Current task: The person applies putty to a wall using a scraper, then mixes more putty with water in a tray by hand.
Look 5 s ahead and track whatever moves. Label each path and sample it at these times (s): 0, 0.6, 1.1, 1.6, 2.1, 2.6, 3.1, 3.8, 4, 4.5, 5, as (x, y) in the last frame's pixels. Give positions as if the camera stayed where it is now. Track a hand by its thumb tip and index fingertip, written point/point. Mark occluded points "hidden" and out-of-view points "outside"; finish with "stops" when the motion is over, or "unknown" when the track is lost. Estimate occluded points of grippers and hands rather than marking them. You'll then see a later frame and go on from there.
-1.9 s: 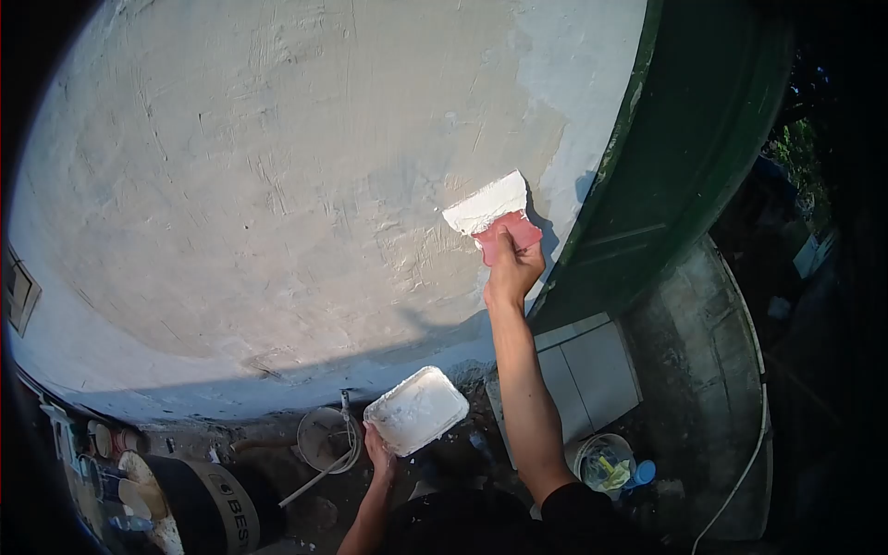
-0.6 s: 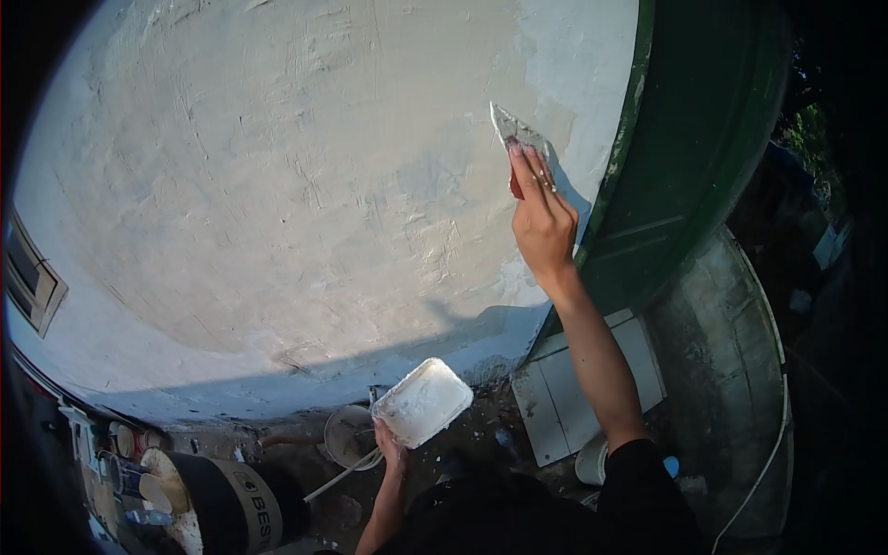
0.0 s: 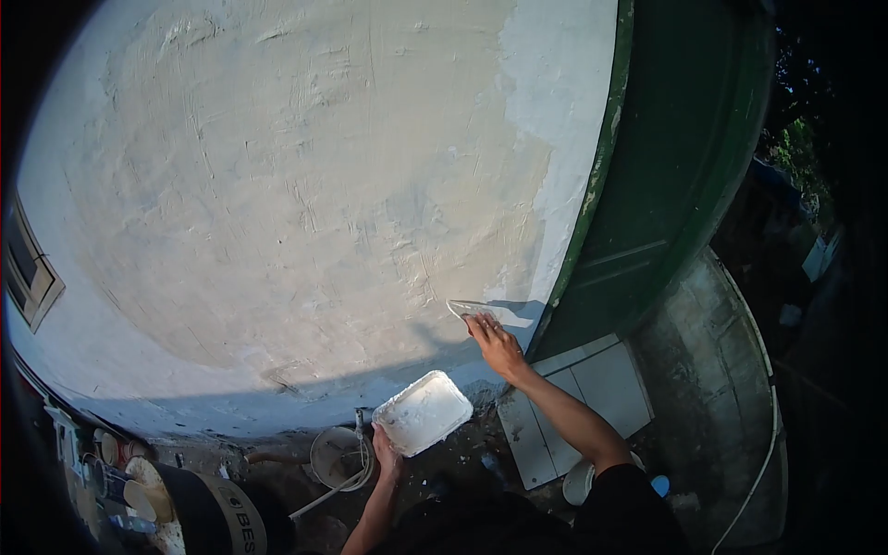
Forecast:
red putty scraper: (480, 318) (438, 195) (449, 332) (402, 242) (438, 309) (449, 324) (561, 326) (556, 367) (553, 373) (541, 389) (537, 400)
white rectangular putty tray: (422, 412) (421, 412) (400, 410) (397, 410) (380, 413) (404, 405) (469, 392) (515, 380) stops
left hand: (372, 423)/(393, 414) (373, 422)/(393, 416) (354, 418)/(374, 412) (351, 416)/(371, 410) (334, 421)/(354, 414) (357, 416)/(377, 408) (423, 401)/(439, 393) (476, 386)/(480, 375) (474, 387)/(478, 377) (475, 385)/(480, 375) (481, 389)/(487, 381)
right hand: (481, 334)/(472, 314) (436, 232)/(427, 206) (454, 351)/(443, 332) (406, 274)/(393, 257) (448, 333)/(434, 314) (451, 348)/(440, 333) (574, 325)/(574, 316) (562, 359)/(560, 351) (562, 362)/(560, 360) (547, 382)/(540, 376) (541, 394)/(534, 389)

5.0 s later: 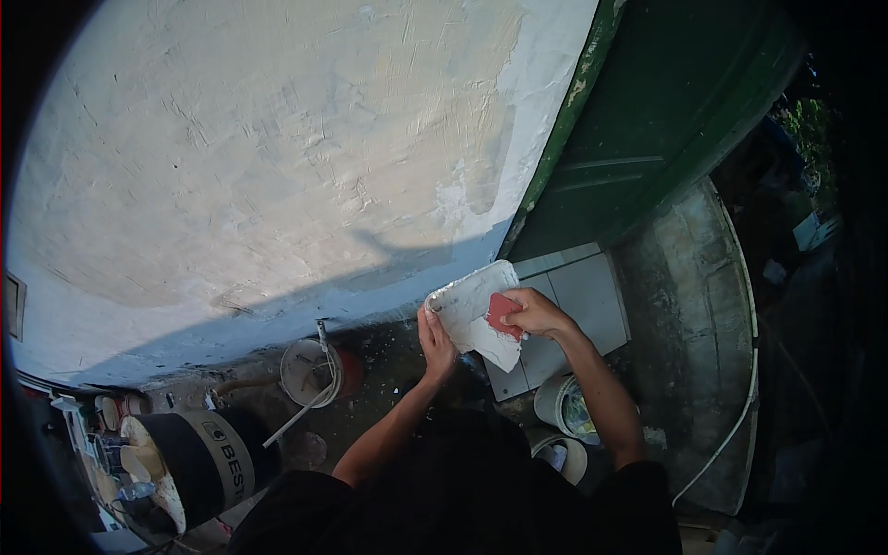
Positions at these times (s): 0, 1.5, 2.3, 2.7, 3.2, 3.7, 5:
red putty scraper: (498, 329) (483, 305) (607, 29) (531, 23) (564, 24) hidden outside
white rectangular putty tray: (473, 307) (477, 306) (468, 311) (454, 309) (450, 308) (440, 306) (435, 308)
left hand: (430, 313)/(439, 302) (434, 313)/(441, 299) (414, 317)/(431, 313) (398, 319)/(416, 311) (392, 321)/(411, 312) (386, 322)/(403, 308) (378, 322)/(397, 310)
right hand: (503, 322)/(495, 314) (490, 300)/(483, 285) (625, 47)/(631, 19) (518, 58)/(509, 19) (587, 58)/(557, 16) outside outside

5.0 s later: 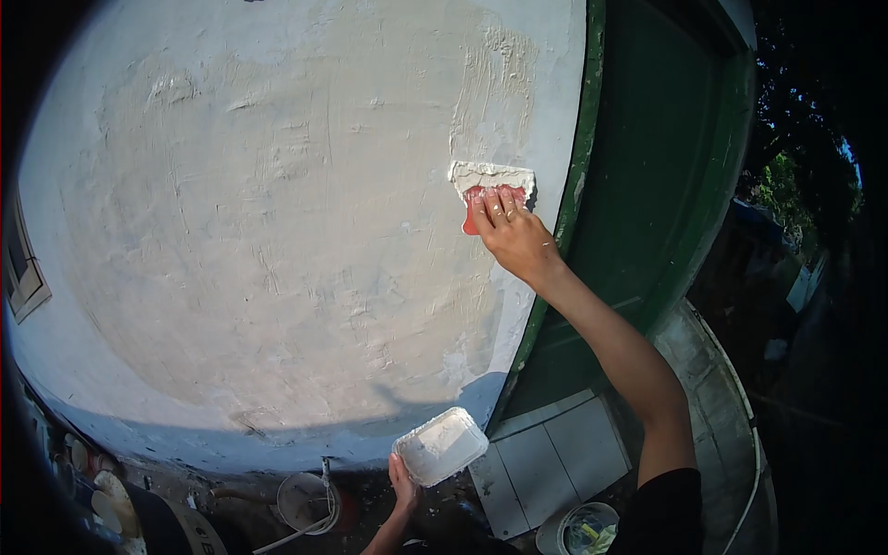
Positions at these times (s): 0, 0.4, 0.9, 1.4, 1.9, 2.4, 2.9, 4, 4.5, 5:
red putty scraper: (491, 191) (517, 150) outside (487, 156) (497, 119) (461, 190) (473, 99) (521, 37) (490, 282) (510, 94)
white rectangular putty tray: (440, 447) (434, 450) (427, 443) (427, 442) (428, 446) (420, 448) (419, 448) (423, 447) stops
left hand: (392, 455)/(407, 447) (385, 459)/(399, 450) (379, 454)/(392, 444) (378, 454)/(392, 444) (380, 457)/(395, 449) (372, 460)/(386, 450) (372, 460)/(387, 450) (374, 458)/(390, 448) stops
right hand: (493, 218)/(484, 195) (537, 143)/(529, 129) outside (500, 181)/(490, 166) (519, 143)/(500, 121) (459, 222)/(453, 200) (499, 118)/(476, 100) (550, 58)/(527, 39) (490, 307)/(484, 291) (530, 115)/(512, 94)

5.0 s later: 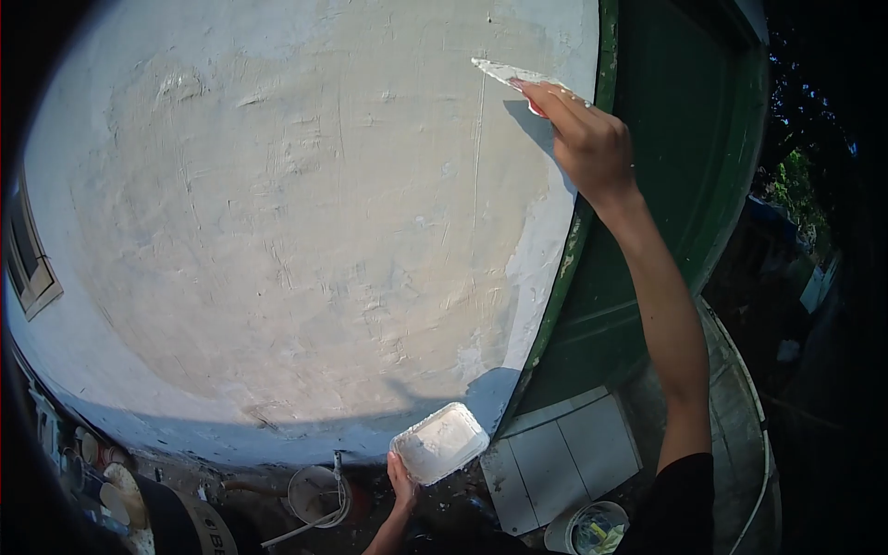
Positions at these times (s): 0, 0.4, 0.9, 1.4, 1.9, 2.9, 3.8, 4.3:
red putty scraper: (524, 85) (470, 156) (462, 220) (424, 164) (454, 334) (518, 422) (503, 423) (491, 430)
white rectangular putty tray: (440, 443) (429, 442) (427, 446) (427, 443) (425, 444) (489, 442) stops
left hand: (390, 453)/(404, 444) (381, 454)/(397, 445) (380, 456)/(394, 448) (378, 454)/(394, 445) (376, 454)/(392, 444) (445, 444)/(458, 437) stops
right hand: (546, 107)/(527, 85) (473, 186)/(464, 166) (472, 243)/(464, 225) (428, 197)/(417, 178) (464, 350)/(456, 337) (525, 419)/(525, 408) (505, 423)/(502, 415) (494, 428)/(488, 423)

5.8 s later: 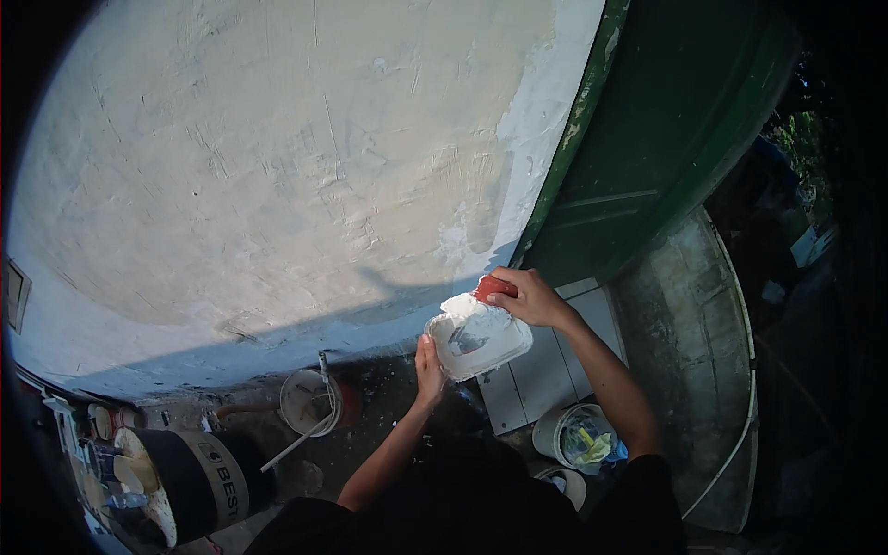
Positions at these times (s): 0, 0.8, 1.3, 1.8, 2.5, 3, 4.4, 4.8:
red putty scraper: (480, 297) (482, 308) (540, 200) (519, 52) outside (497, 163) (522, 133) (486, 163)
white rectangular putty tray: (479, 337) (485, 344) (476, 339) (458, 341) (450, 341) (441, 341) (421, 353) (417, 350)
left hand: (424, 336)/(443, 331) (445, 339)/(451, 331) (425, 340)/(439, 335) (407, 346)/(422, 344) (396, 348)/(412, 343) (388, 348)/(407, 344) (368, 364)/(387, 353) (362, 363)/(381, 351)
right hand: (490, 301)/(490, 287) (497, 308)/(502, 302) (562, 206)/(567, 199) (524, 90)/(505, 69) outside (504, 193)/(488, 176) (534, 163)/(531, 142) (484, 190)/(474, 168)

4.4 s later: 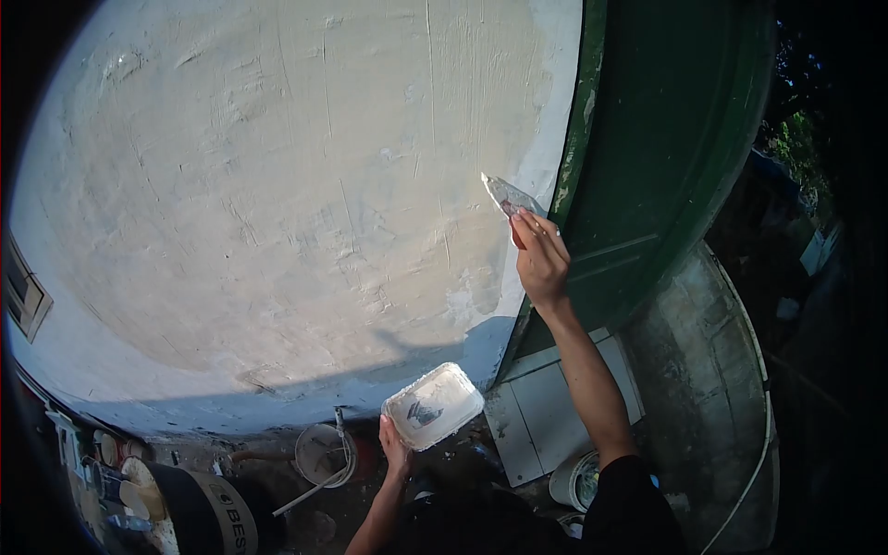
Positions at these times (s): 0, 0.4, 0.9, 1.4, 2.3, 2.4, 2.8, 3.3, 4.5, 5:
red putty scraper: (512, 207) (485, 233) (509, 242) (501, 243) (496, 227) (493, 270) (529, 274) (497, 226) (464, 303) (457, 96)
white rectangular putty tray: (433, 407) (429, 403) (430, 402) (427, 402) (427, 406) (423, 406) (425, 403) (428, 406) (415, 412) (421, 409)
left hand: (383, 416)/(402, 407) (378, 415)/(396, 405) (379, 413)/(397, 403) (376, 414)/(395, 403) (376, 417)/(393, 406) (373, 419)/(390, 408) (375, 416)/(391, 406) (379, 418)/(397, 408) (366, 425)/(383, 414) (371, 422)/(388, 411)
right hand: (525, 233)/(519, 215) (484, 258)/(475, 238) (515, 261)/(518, 248) (508, 247)/(508, 245) (495, 233)/(495, 230) (491, 272)/(493, 271) (531, 284)/(534, 281) (504, 249)/(493, 231) (469, 320)/(464, 311) (473, 122)/(456, 103)

